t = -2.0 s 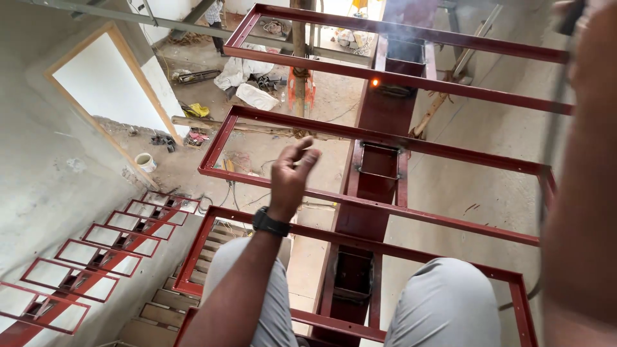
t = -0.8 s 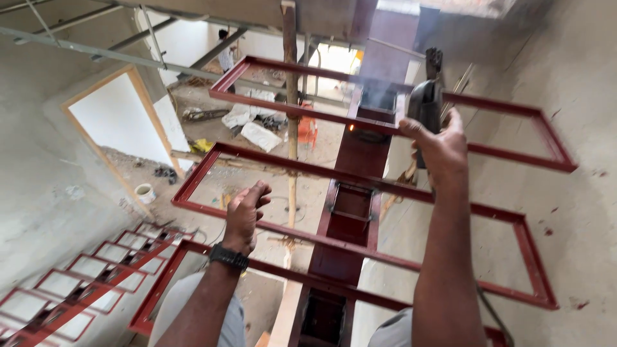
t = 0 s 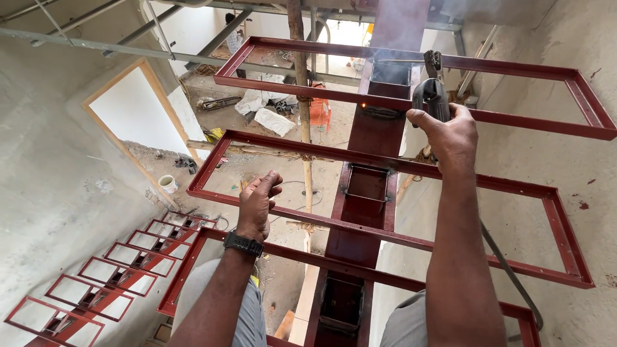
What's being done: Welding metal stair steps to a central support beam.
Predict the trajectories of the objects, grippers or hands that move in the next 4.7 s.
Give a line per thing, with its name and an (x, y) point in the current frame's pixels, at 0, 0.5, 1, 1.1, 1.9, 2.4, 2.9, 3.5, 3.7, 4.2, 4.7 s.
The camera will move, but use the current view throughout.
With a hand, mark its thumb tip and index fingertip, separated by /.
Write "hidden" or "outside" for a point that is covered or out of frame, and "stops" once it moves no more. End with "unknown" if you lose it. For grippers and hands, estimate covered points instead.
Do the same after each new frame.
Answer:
right hand: (410, 114)/(438, 109) (409, 116)/(439, 110) (410, 116)/(441, 110) (411, 117)/(442, 111) (417, 116)/(440, 113) (420, 113)/(440, 111) (415, 116)/(432, 116) (417, 116)/(433, 115) (417, 116)/(434, 116) (421, 113)/(429, 121) (421, 112)/(428, 118)

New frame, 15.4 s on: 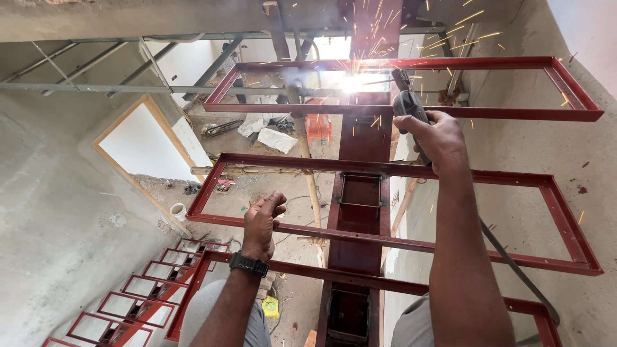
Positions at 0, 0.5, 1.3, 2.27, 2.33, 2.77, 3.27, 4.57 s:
black welding electrode holder with rod: (408, 107) (408, 106) (406, 109) (429, 92) (432, 91) (433, 16) (369, 24) (378, 62)
left hand: (276, 194)/(282, 197) (276, 195)/(281, 198) (276, 195)/(283, 197) (277, 196)/(282, 198) (278, 196)/(283, 198) (292, 197)/(294, 197) (304, 197)/(294, 192) (303, 199)/(294, 192)
right hand: (400, 121)/(411, 121) (399, 122)/(410, 121) (397, 124)/(409, 119) (414, 110)/(432, 103) (415, 110)/(437, 100) (407, 57)/(451, 9) (394, 56)/(407, 5) (394, 102)/(392, 50)

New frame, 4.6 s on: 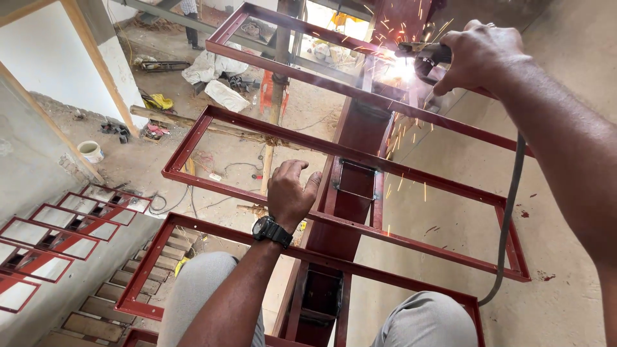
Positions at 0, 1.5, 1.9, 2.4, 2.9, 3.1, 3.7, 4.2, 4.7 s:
black welding electrode holder with rod: (432, 55) (431, 55) (429, 57) (429, 58) (428, 59) (432, 53) (442, 57) (442, 62) (433, 61)
right hand: (435, 100)/(446, 47) (435, 100)/(446, 51) (436, 102)/(445, 57) (436, 102)/(445, 58) (434, 103)/(442, 59) (432, 97)/(450, 45) (441, 102)/(468, 58) (444, 109)/(465, 66) (432, 108)/(457, 69)

